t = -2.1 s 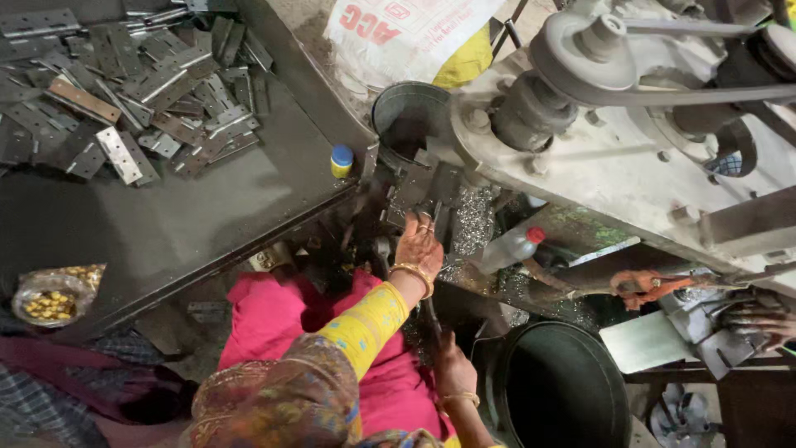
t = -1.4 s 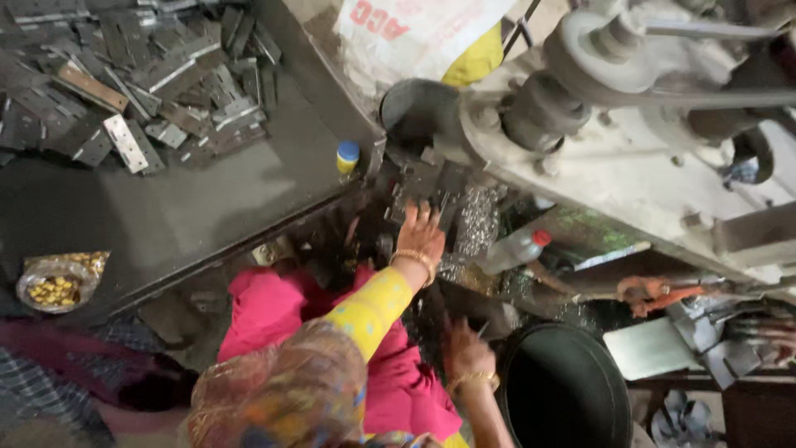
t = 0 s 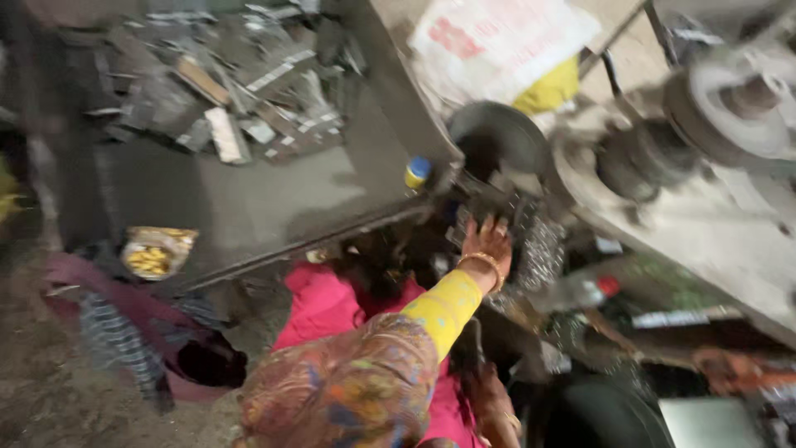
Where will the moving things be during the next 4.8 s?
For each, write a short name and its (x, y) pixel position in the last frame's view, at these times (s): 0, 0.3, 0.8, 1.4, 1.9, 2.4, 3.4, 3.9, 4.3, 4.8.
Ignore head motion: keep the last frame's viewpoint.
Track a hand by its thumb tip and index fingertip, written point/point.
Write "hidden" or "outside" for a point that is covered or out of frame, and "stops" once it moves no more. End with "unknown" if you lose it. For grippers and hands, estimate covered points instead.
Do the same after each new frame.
dark metal lever handle: (474, 348) (502, 330) (507, 329) (515, 327) (512, 341) (485, 352) (487, 345) (475, 345) (474, 348) (496, 348)
dark steel hinge: hidden hidden (324, 170) (442, 221) (493, 265) (495, 249) (496, 242) (502, 225) (507, 220) (494, 262)
grey steel hinge: hidden hidden (274, 158) (299, 187) stops
grey steel hinge: hidden hidden (340, 153) (378, 200) stops
left hand: (502, 252)/(505, 235) (367, 198)/(365, 181) (335, 174)/(331, 171) (437, 220)/(434, 213) (494, 291)/(492, 268) (492, 269)/(493, 251) (492, 258)/(492, 244) (494, 251)/(494, 235) (498, 244)/(498, 229) (474, 289)/(480, 274)
right hand: (470, 372)/(482, 364) (495, 338)/(506, 331) (500, 319)/(515, 310) (513, 335)/(533, 333) (509, 358)/(529, 339) (488, 381)/(504, 367) (480, 384)/(501, 370) (477, 374)/(487, 376) (476, 380)/(491, 372) (493, 370)/(516, 352)

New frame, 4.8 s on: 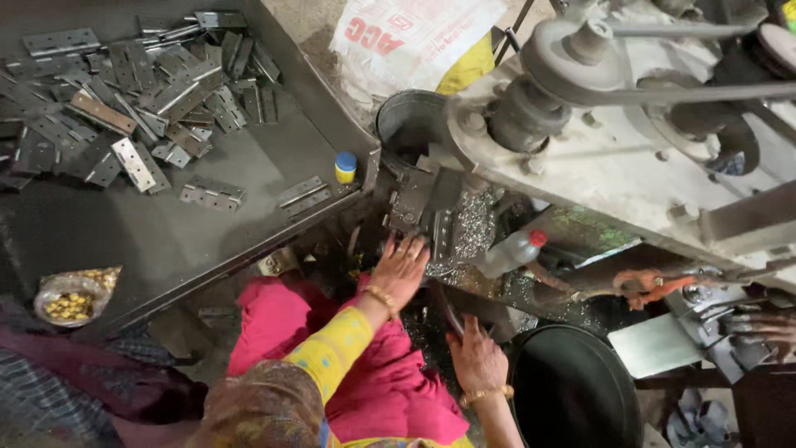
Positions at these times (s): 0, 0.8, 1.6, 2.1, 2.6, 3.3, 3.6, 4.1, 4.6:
dark metal lever handle: (450, 315) (466, 296) (436, 333) (441, 322) (442, 314) (438, 323) (433, 322) (458, 313) hidden
dark steel hinge: (440, 234) (440, 225) (437, 221) (441, 215) (438, 207) (447, 197) (447, 188) stops
shiny silver hinge: (139, 165) (139, 165) (139, 165) (139, 165) (139, 165) (139, 165) (139, 165) (139, 165) (155, 160)
left hand: (423, 262)/(429, 247) (435, 255)/(429, 248) (436, 240)/(433, 231) (432, 238)/(432, 226) (433, 241)/(433, 226) (436, 233)/(437, 216) (442, 222)/(440, 209) (311, 193)/(312, 182) (172, 170)/(169, 170)
right hand: (449, 335)/(469, 315) (463, 309)/(475, 292) (437, 360)/(451, 350) (443, 348)/(458, 334) (442, 334)/(454, 335) (433, 342)/(443, 335) (434, 338)/(446, 333) (469, 321)/(481, 301) unknown

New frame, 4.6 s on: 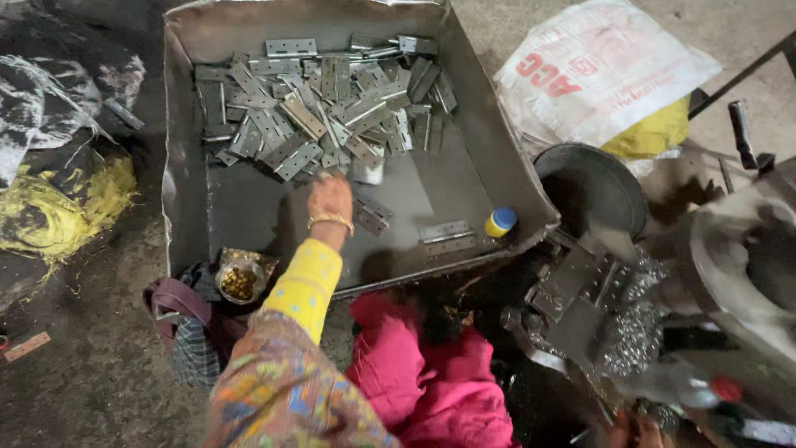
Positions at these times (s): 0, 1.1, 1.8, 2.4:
dark metal lever handle: hidden (597, 425) outside (577, 424)
shiny silver hinge: (331, 178) (419, 197) (630, 397) (586, 311)
left hand: (337, 187)/(335, 185) (402, 203)/(410, 188) (589, 381)/(606, 357) (569, 339)/(562, 322)

